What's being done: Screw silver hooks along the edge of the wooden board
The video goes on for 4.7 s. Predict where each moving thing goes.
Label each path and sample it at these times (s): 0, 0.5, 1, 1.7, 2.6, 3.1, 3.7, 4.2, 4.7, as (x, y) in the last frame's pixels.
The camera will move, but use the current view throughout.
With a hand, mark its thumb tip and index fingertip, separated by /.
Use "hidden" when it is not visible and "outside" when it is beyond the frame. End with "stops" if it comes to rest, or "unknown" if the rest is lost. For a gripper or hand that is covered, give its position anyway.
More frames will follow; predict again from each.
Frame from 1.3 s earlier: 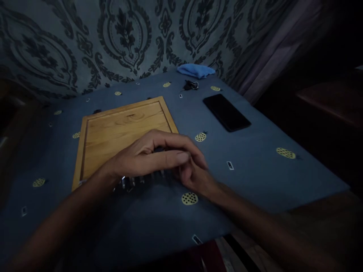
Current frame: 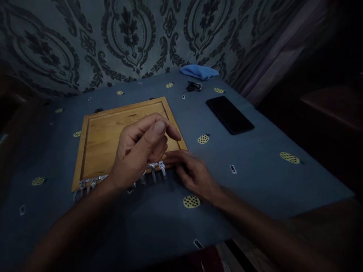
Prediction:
yellow and black screwdriver: (153, 145) (148, 142) hidden hidden hidden (145, 145) hidden hidden hidden
left hand: (168, 116)/(178, 140) (176, 123)/(185, 144) (194, 131)/(202, 148) (190, 143)/(206, 149) (162, 142)/(178, 148) (175, 146)/(188, 156) (162, 138)/(172, 144) (158, 135)/(167, 140) (158, 144)/(172, 150)
right hand: (178, 165)/(164, 156) (177, 165)/(162, 157) (178, 165)/(164, 160) (179, 164)/(169, 164) (178, 165)/(164, 156) stops

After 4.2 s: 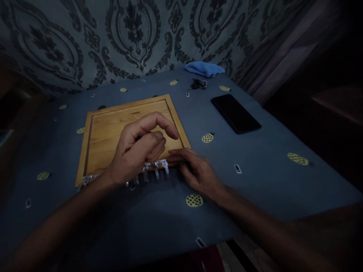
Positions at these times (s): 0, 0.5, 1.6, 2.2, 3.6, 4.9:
left hand: (163, 132)/(173, 137) (163, 141)/(177, 148) (182, 149)/(194, 163) (162, 136)/(177, 143) (184, 137)/(190, 132) (181, 134)/(193, 134)

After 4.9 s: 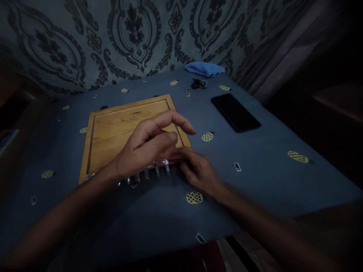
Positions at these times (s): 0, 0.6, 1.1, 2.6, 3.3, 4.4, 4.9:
yellow and black screwdriver: hidden hidden hidden (166, 137) (166, 136) (150, 144) (161, 144)
left hand: (180, 131)/(192, 131) (182, 127)/(196, 129) (193, 127)/(205, 137) (208, 131)/(202, 151) (196, 115)/(191, 139) (179, 131)/(182, 152) (179, 146)/(179, 155)

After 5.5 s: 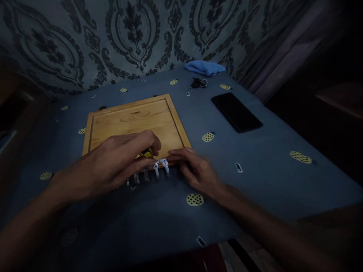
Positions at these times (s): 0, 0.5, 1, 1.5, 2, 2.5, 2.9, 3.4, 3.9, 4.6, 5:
yellow and black screwdriver: (145, 153) (147, 152) (141, 152) (136, 151) (145, 154) (149, 153) (153, 152) (137, 144) (146, 152) (150, 152) (153, 151)

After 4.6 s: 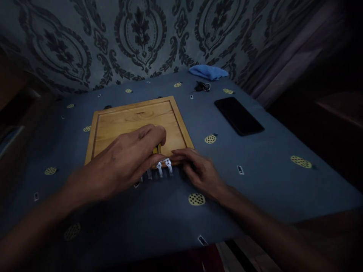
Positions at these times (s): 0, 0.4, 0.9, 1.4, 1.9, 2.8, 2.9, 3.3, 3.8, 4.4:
yellow and black screwdriver: (156, 150) (159, 149) (147, 144) (152, 151) (155, 152) (158, 150) (158, 150) (156, 149) (156, 149) (148, 151)
left hand: (164, 155)/(159, 153) (166, 155)/(160, 156) (157, 153)/(155, 146) (162, 158)/(155, 157) (161, 158)/(157, 157) (162, 156)/(159, 156) (163, 156)/(159, 157) (162, 154)/(153, 155) (160, 154)/(152, 156) (158, 157)/(150, 155)

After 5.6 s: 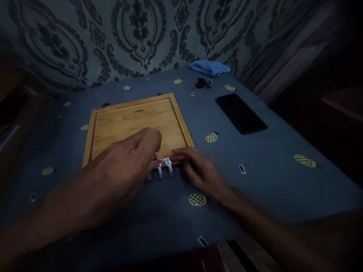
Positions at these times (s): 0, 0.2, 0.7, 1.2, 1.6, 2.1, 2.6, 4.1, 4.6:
yellow and black screwdriver: (155, 156) (154, 155) (152, 153) (150, 151) (153, 153) (159, 155) hidden (161, 149) (159, 150)
left hand: (162, 161)/(153, 164) (164, 166)/(159, 172) (162, 163)/(154, 171) (155, 157)/(147, 158) (158, 158)/(153, 159) (158, 161)/(159, 159) (173, 161)/(165, 165) (162, 156)/(158, 154) (159, 155)/(154, 159)

